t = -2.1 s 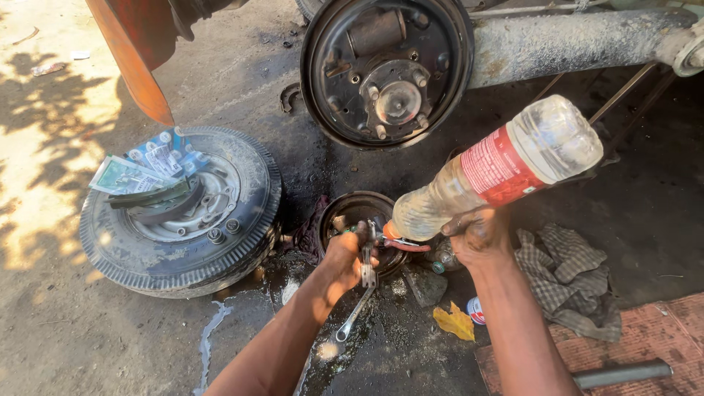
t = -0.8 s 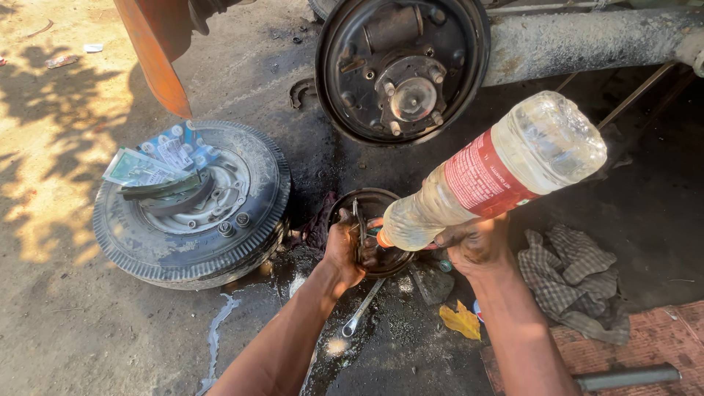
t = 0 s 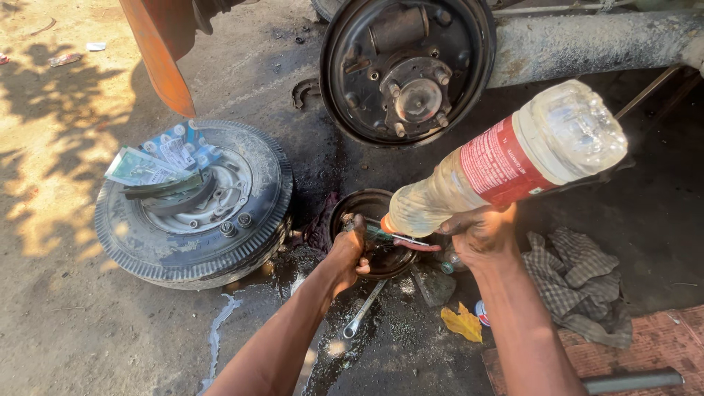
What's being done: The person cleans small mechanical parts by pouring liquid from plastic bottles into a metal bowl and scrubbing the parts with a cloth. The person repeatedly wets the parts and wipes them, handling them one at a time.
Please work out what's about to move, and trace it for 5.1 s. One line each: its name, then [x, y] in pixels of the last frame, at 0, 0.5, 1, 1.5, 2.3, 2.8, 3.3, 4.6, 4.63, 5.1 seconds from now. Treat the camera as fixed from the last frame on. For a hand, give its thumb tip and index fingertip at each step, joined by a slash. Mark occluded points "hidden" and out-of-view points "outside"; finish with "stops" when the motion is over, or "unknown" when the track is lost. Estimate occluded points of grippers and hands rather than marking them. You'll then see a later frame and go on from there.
clear plastic bottle with red label and orange cap: [506, 163] [512, 152] [519, 156] [516, 159] [523, 173] [510, 193] [503, 196] [484, 198] [485, 197] [531, 194]
flat notched metal brake strut: [360, 242] [363, 234] [371, 246] [375, 248] [386, 247] [386, 224] hidden [257, 202] stops
left hand: [356, 221]/[367, 240] [376, 229]/[354, 215] [370, 200]/[381, 222] [375, 207]/[392, 227] [406, 207]/[393, 212] [399, 213]/[390, 191] [384, 208]/[393, 196] [243, 192]/[234, 194] [242, 192]/[232, 194] [329, 216]/[329, 211]
right hand: [451, 211]/[461, 168] [450, 209]/[462, 160] [456, 205]/[468, 162] [472, 187]/[475, 165] [496, 180]/[500, 160] [511, 192]/[505, 169] [512, 190]/[502, 171] [511, 200]/[491, 188] [512, 200]/[492, 189] [557, 203]/[529, 187]

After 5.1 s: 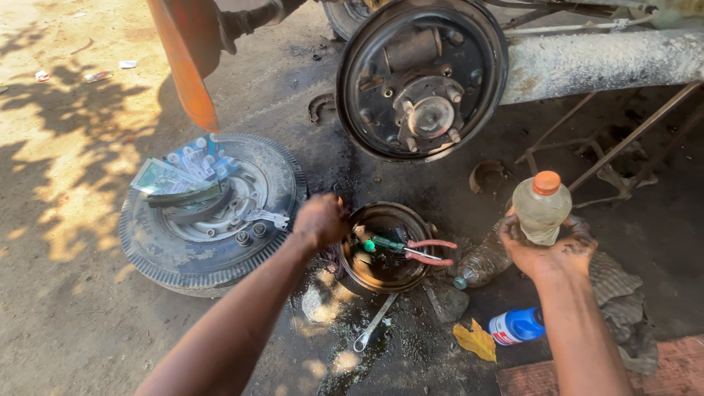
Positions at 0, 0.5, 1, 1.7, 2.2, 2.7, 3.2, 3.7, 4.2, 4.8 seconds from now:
clear plastic bottle with red label and orange cap: [541, 207] [542, 214] [552, 215] [553, 224] [528, 193] [527, 188] [521, 184] [523, 181] [517, 180] [511, 182]
left hand: [339, 226]/[339, 220] [389, 261]/[390, 261] [395, 254]/[393, 254] [380, 232]/[392, 233] [387, 227]/[397, 227] [399, 242]/[404, 231] [395, 236]/[398, 237] [393, 237]/[403, 229] [383, 228]/[397, 235] [394, 239]/[401, 224]
right hand: [568, 216]/[540, 199] [569, 224]/[539, 207] [577, 222]/[543, 212] [515, 224]/[521, 207] [485, 226]/[490, 190] [485, 223]/[498, 192] [477, 218]/[492, 184] [478, 213]/[490, 183] [467, 217]/[476, 188] [458, 224]/[479, 182]

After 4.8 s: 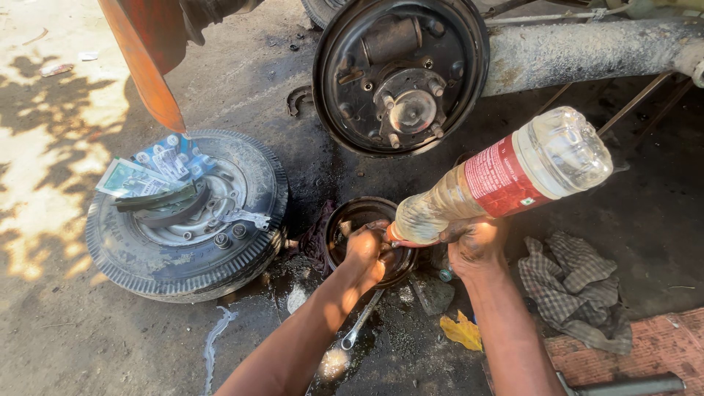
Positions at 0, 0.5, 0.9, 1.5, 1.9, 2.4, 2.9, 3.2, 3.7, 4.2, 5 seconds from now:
clear plastic bottle with red label and orange cap: [503, 179] [504, 179] [507, 179] [509, 179] [508, 177] [515, 175] [518, 182] [521, 197] [511, 209] [504, 210] [522, 212]
bunch of small dark brake springs: [384, 244] [385, 241] [390, 250] [390, 246] [387, 237] [381, 233] [398, 251] [399, 248] hidden hidden [202, 249]
left hand: [383, 238]/[390, 223] [381, 238]/[395, 236] [398, 236]/[406, 236] [386, 234]/[402, 235] [400, 237]/[396, 231] [396, 236]/[400, 240] [395, 237]/[401, 238] [397, 230]/[404, 238] [395, 216]/[388, 207] [315, 216]/[323, 189] [214, 253]/[211, 247]
right hand: [449, 222]/[470, 179] [458, 210]/[470, 181] [463, 207]/[473, 182] [462, 211]/[475, 182] [458, 206]/[475, 181] [478, 198]/[484, 180] [472, 215]/[486, 182] [496, 205]/[501, 178] [529, 205]/[515, 197] [533, 212]/[512, 202] [550, 215]/[524, 203]

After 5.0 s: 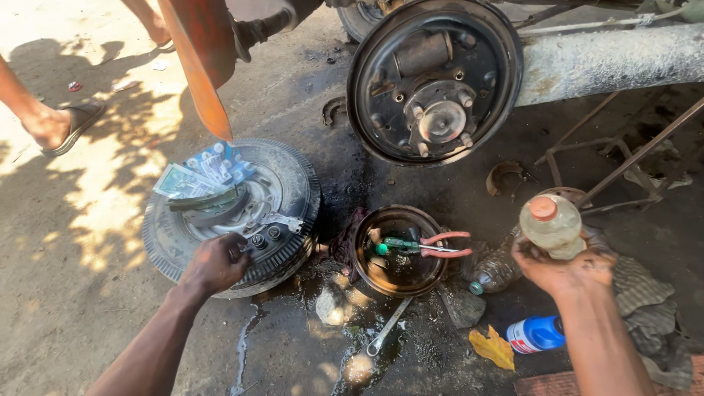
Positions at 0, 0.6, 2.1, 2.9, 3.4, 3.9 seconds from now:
clear plastic bottle with red label and orange cap: [552, 225] [591, 237] [576, 263] stops
red-handled pliers: [439, 244] [439, 244] [439, 244] [440, 243] [441, 243] [468, 279]
green-handled screwdriver: [409, 244] [409, 244] [409, 244] [399, 237] [443, 207] [465, 233]
small green bottle cap: [383, 249] [383, 249] hidden hidden hidden [443, 261]
left hand: [248, 255]/[245, 250] [246, 257]/[241, 235] [377, 256]/[380, 250] [378, 256]/[381, 251] [376, 261]/[375, 256] [439, 268]/[436, 265]
right hand: [581, 229]/[553, 216] [624, 245]/[589, 225] [445, 261]/[453, 246] [417, 251]/[410, 238] [457, 224]/[458, 218] [480, 248]/[485, 254]

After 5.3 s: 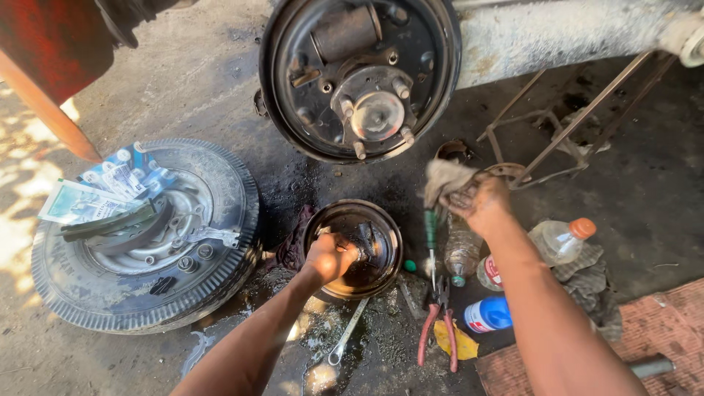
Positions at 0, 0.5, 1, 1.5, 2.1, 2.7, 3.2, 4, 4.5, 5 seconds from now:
small dirty grey rag: [453, 184] [383, 231] [411, 225] [429, 219] [444, 218] [408, 225] [365, 253] [379, 259] stops
bunch of small metal pins and clips: hidden hidden hidden [371, 242] [406, 234] [354, 250] [349, 227] [360, 229] [368, 230] hidden
left hand: [355, 250]/[352, 250] [368, 209]/[390, 223] [355, 236]/[349, 237] [366, 269]/[367, 260] [390, 265]/[392, 266] [360, 235]/[365, 240] [353, 233]/[363, 236] [363, 241]/[378, 237] [360, 240]/[356, 237] [359, 244]/[365, 221]
right hand: [475, 175]/[464, 180] [388, 219]/[382, 207] [423, 212]/[405, 203] [432, 215]/[435, 197] [451, 213]/[450, 198] [416, 220]/[415, 203] [369, 237]/[363, 238] [385, 224]/[386, 245] [387, 248]/[383, 243] [387, 233]/[389, 252]

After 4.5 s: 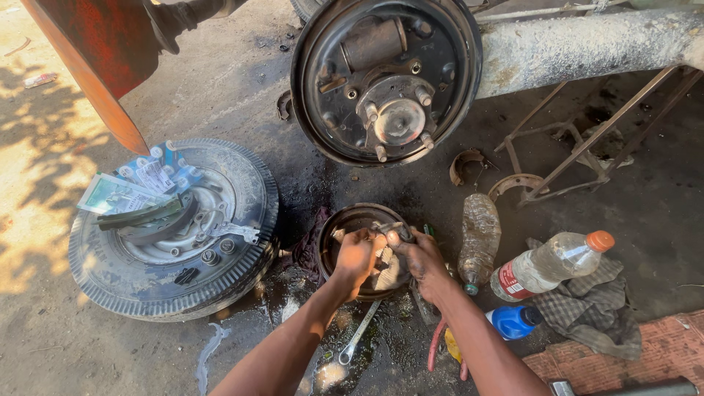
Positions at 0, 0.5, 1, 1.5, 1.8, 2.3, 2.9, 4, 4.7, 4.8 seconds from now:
small dirty grey rag: [389, 257] [392, 258] [411, 259] [387, 249] [361, 244] [352, 270] [354, 249] [349, 248] [350, 250] [357, 246]
bunch of small metal pins and clips: [377, 231] hidden hidden hidden hidden hidden [292, 390] [238, 242] hidden hidden
left hand: [370, 241]/[366, 237] [369, 244]/[375, 222] [223, 234]/[234, 226] [316, 252]/[314, 246] [327, 257]/[321, 245] [310, 265]/[315, 266] [279, 392]/[278, 381] [227, 253]/[244, 239] [254, 237]/[259, 217] [275, 239]/[287, 218]
right hand: [396, 249]/[392, 244] [396, 235]/[398, 253] [412, 239]/[416, 250] [394, 240]/[390, 223] [363, 243]/[375, 224] [375, 274]/[361, 272] [350, 260]/[352, 239] [354, 267]/[355, 242] [358, 259]/[352, 240] [356, 244]/[358, 227]

